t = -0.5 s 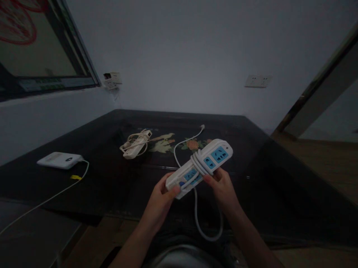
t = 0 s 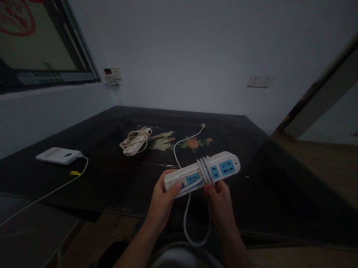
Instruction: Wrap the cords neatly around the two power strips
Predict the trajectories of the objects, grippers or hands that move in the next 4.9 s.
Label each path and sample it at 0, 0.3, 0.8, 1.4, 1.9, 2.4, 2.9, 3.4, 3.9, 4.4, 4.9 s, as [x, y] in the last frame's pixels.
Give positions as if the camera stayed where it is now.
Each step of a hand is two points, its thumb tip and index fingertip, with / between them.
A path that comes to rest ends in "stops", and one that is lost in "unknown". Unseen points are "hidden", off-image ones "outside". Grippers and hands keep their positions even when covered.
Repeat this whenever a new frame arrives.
white power strip with blue sockets and cord: [204, 173] [202, 175] [201, 178] [202, 178] [198, 176] [179, 157] [179, 158] [178, 162] [177, 165] [179, 177] [190, 202]
left hand: [183, 181]/[178, 172] [181, 195]/[175, 166] [169, 205]/[175, 173] [181, 200]/[176, 182] [182, 189]/[173, 178] [159, 168]/[154, 161] [163, 169]/[156, 163] [169, 190]/[166, 182] [164, 193]/[168, 185] [166, 190]/[163, 178] [170, 208]/[169, 193]
right hand: [202, 181]/[206, 186] [204, 180]/[203, 186] [208, 182]/[205, 190] [205, 184]/[202, 186] [199, 184]/[201, 189] [193, 194]/[186, 190] [189, 195]/[181, 191] [210, 199]/[209, 210] [236, 210]/[226, 205] [226, 187]/[224, 186] [207, 158]/[207, 162]

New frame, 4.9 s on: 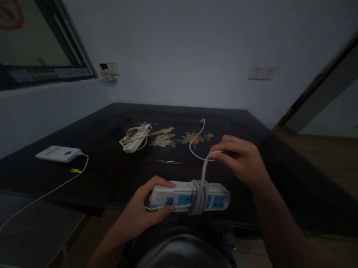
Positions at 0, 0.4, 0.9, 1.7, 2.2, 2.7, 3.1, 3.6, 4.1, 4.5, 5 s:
white power strip with blue sockets and cord: [192, 197] [198, 205] [198, 184] [203, 177] [204, 174] [200, 173] [199, 173] [201, 173] [201, 172] [204, 172] [205, 173]
left hand: [171, 203]/[170, 189] [162, 220]/[158, 198] [158, 194]/[155, 177] [184, 205]/[171, 196] [183, 205]/[176, 182] [190, 188]/[184, 168] [190, 187]/[186, 164] [192, 188]/[187, 162] [192, 189]/[185, 163] [194, 190]/[186, 166] [194, 192]/[190, 168]
right hand: [209, 152]/[208, 157] [200, 162]/[196, 166] unknown

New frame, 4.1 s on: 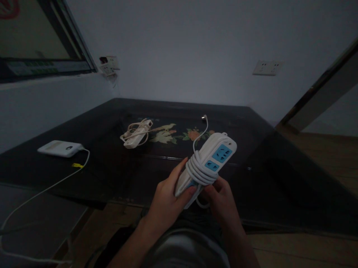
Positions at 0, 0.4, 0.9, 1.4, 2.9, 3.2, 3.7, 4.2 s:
white power strip with blue sockets and cord: [203, 168] [205, 169] [207, 169] [206, 171] [206, 169] [206, 168] [205, 168] [188, 160]
left hand: [193, 186]/[186, 159] [195, 186]/[187, 162] [195, 188]/[191, 165] [194, 187]/[192, 161] [196, 186]/[193, 176] [195, 186]/[192, 175] [194, 187]/[188, 163] [176, 170]/[176, 160]

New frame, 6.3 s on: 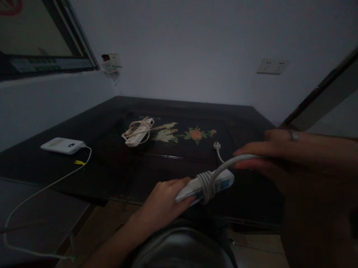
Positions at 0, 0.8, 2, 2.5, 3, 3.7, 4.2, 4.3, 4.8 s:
white power strip with blue sockets and cord: [205, 186] [187, 178] [120, 141] [150, 144] [207, 186] [231, 229] [176, 156] [164, 145] [139, 136]
left hand: [192, 196]/[195, 182] [165, 198]/[166, 177] [114, 155]/[121, 150] [144, 154]/[142, 149] [192, 196]/[196, 180] [193, 247]/[205, 210] [152, 180]/[137, 156] [147, 169]/[138, 150] [131, 147]/[139, 144]
right hand: [231, 153]/[226, 153] [205, 157]/[210, 167] [271, 171]/[265, 162] unknown

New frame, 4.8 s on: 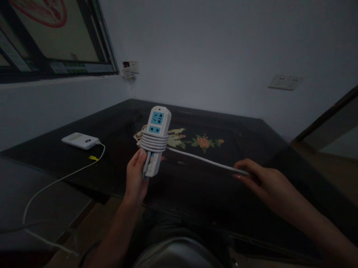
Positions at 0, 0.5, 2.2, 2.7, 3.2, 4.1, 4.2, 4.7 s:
white power strip with blue sockets and cord: [155, 140] [159, 144] [242, 265] [205, 177] [185, 156] [183, 152] [184, 153] [178, 149]
left hand: [147, 149]/[153, 147] [152, 151]/[156, 148] outside/[229, 239] [185, 187]/[187, 169] [172, 165]/[176, 155] [168, 156]/[169, 152] [169, 156]/[170, 153] [165, 155]/[175, 158]
right hand: [235, 176]/[233, 174] [253, 178]/[240, 173] [225, 192]/[234, 201] unknown

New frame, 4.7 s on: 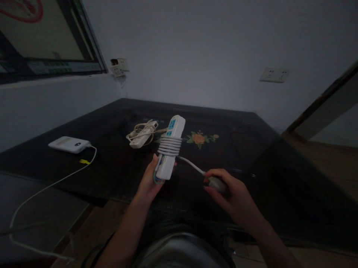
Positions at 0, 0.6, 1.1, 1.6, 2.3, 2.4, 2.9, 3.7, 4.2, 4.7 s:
white power strip with blue sockets and cord: [170, 147] [187, 160] [209, 195] [207, 189] [201, 164] [203, 166] [209, 170] [189, 159] [190, 160] [192, 163]
left hand: [158, 154]/[168, 155] [183, 168]/[183, 164] [200, 201]/[202, 185] [202, 203]/[201, 185] [196, 186]/[192, 164] [197, 186]/[193, 164] [192, 183]/[195, 171] [180, 171]/[177, 156] [179, 171]/[177, 157] [181, 175]/[179, 158]
right hand: [208, 185]/[204, 178] [210, 196]/[205, 198] [204, 191]/[193, 203] [191, 187]/[182, 181] [189, 182]/[184, 174] [188, 183]/[183, 176] [192, 185]/[185, 179] [196, 191]/[188, 187] [195, 194]/[186, 187] [197, 191]/[190, 178]

